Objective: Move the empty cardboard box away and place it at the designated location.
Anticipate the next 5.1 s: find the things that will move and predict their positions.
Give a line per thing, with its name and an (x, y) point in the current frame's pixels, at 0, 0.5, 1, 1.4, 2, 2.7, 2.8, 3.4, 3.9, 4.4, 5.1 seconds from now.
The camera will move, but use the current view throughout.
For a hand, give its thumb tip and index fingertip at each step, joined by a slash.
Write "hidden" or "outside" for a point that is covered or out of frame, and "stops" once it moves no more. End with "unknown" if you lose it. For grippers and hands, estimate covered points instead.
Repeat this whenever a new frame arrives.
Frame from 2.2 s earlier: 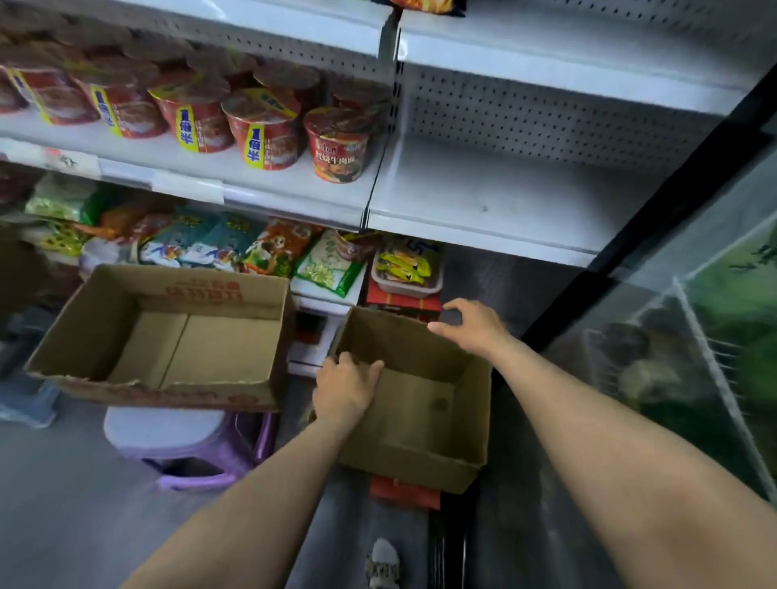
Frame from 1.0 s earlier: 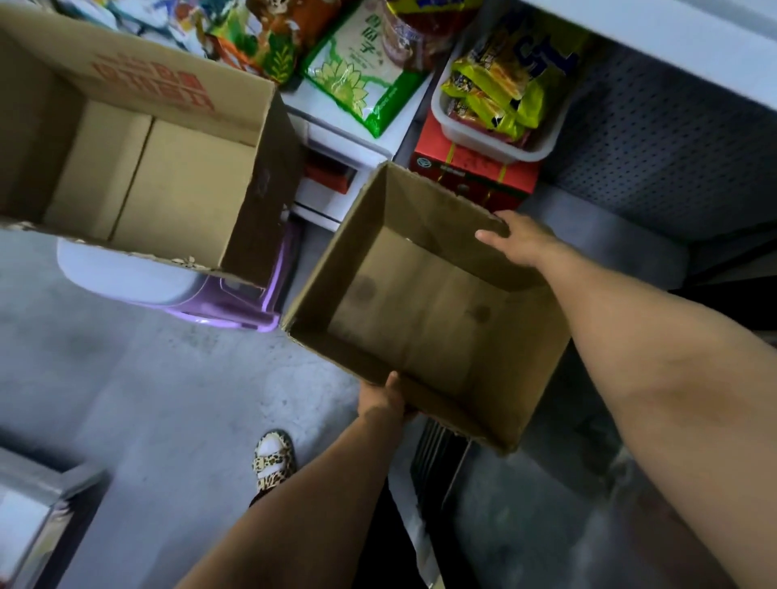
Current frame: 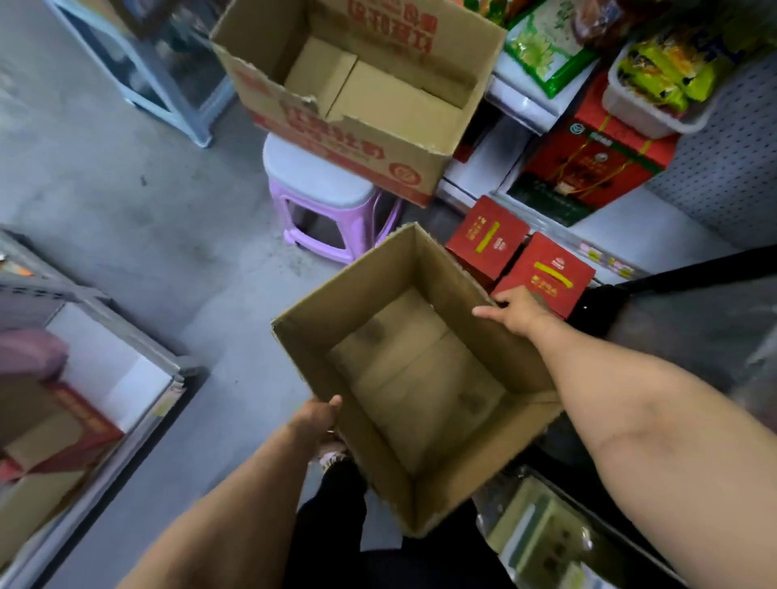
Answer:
deep cardboard box with stained bottom: (415, 376) (253, 320) (95, 176) outside outside outside outside outside outside outside outside
left hand: (340, 399)/(344, 416) (85, 361)/(87, 354) outside outside outside outside outside outside outside outside outside
right hand: (469, 312)/(490, 305) (267, 248)/(309, 250) outside/(65, 11) outside outside outside outside outside outside outside outside

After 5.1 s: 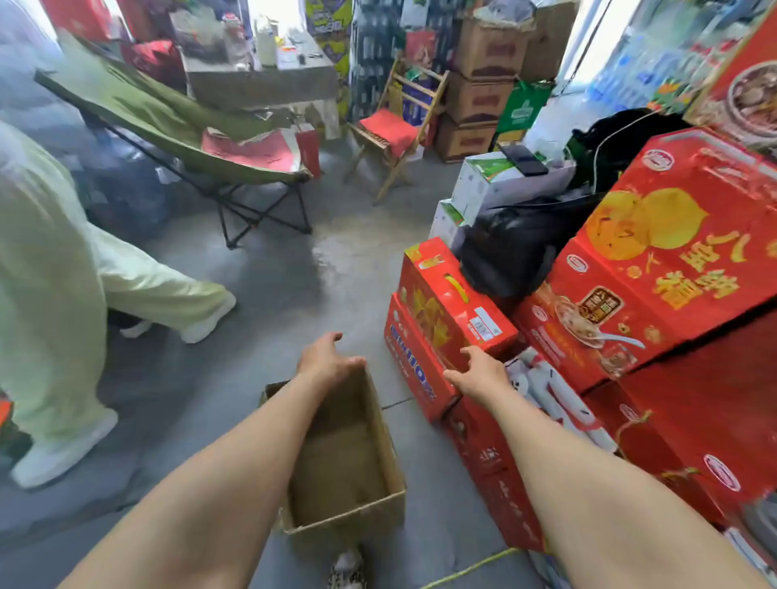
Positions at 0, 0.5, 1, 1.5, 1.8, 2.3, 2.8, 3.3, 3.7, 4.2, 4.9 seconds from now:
left hand: (369, 360)/(339, 335) (689, 456)/(651, 395) unknown
right hand: (442, 372)/(462, 354) outside unknown

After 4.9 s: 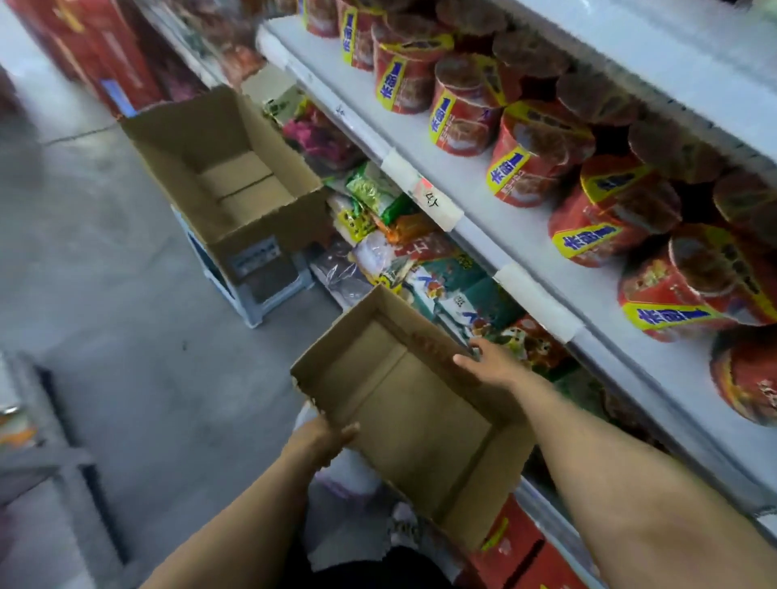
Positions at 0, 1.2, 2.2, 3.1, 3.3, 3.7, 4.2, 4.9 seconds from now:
cardboard box with red lettering: (415, 415) (372, 417) (111, 312) outside outside outside outside outside
left hand: (358, 425)/(335, 436) (333, 493)/(323, 488) outside outside outside outside outside outside
right hand: (453, 355)/(468, 342) (402, 373)/(407, 366) (69, 270)/(125, 269) outside outside outside outside outside

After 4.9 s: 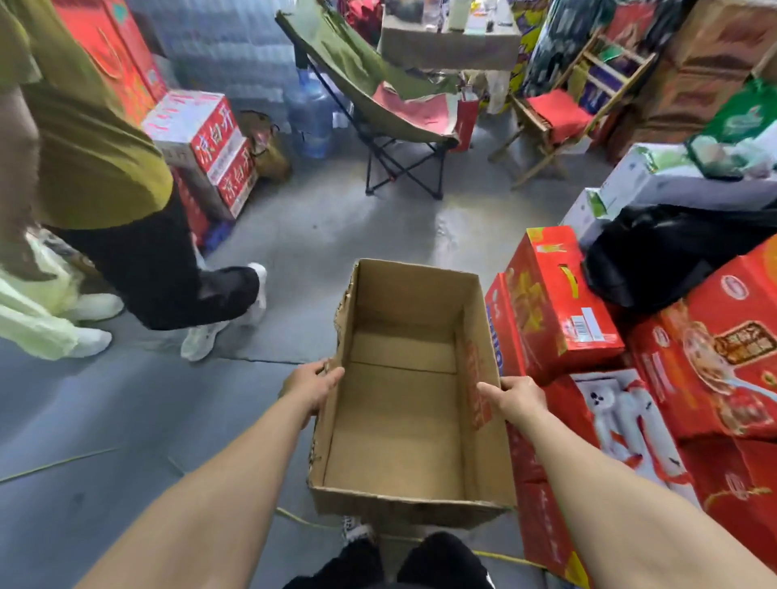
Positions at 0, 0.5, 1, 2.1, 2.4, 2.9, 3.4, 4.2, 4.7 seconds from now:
cardboard box with red lettering: (410, 395) (408, 359) (407, 390) stops
left hand: (342, 365)/(324, 360) (354, 321)/(338, 319) (395, 300)/(372, 290) outside unknown
right hand: (477, 384)/(490, 399) (474, 336)/(487, 342) (486, 327)/(504, 322) outside unknown

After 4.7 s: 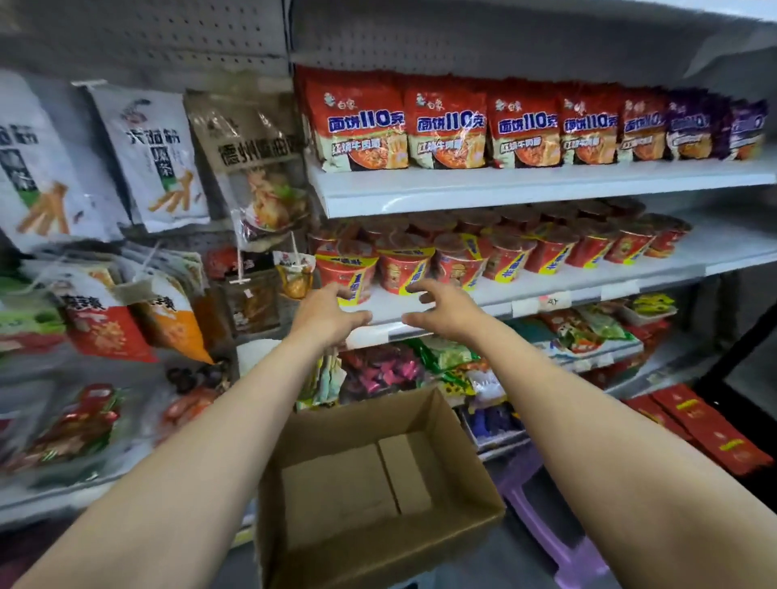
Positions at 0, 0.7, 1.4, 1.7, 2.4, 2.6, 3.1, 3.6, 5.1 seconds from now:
wide cardboard box with white label: (370, 492) (370, 492) (370, 492) (376, 486) (373, 506) (361, 525) outside outside hidden
left hand: (373, 311)/(352, 297) (244, 356)/(203, 370) (392, 519)/(381, 567) (410, 519)/(407, 564) (409, 585)/outside outside outside outside unknown
right hand: (401, 318)/(409, 288) (266, 335)/(243, 313) (357, 428)/(341, 415) (368, 420)/(354, 403) (358, 435)/(344, 414) (354, 457)/(341, 444) outside outside unknown

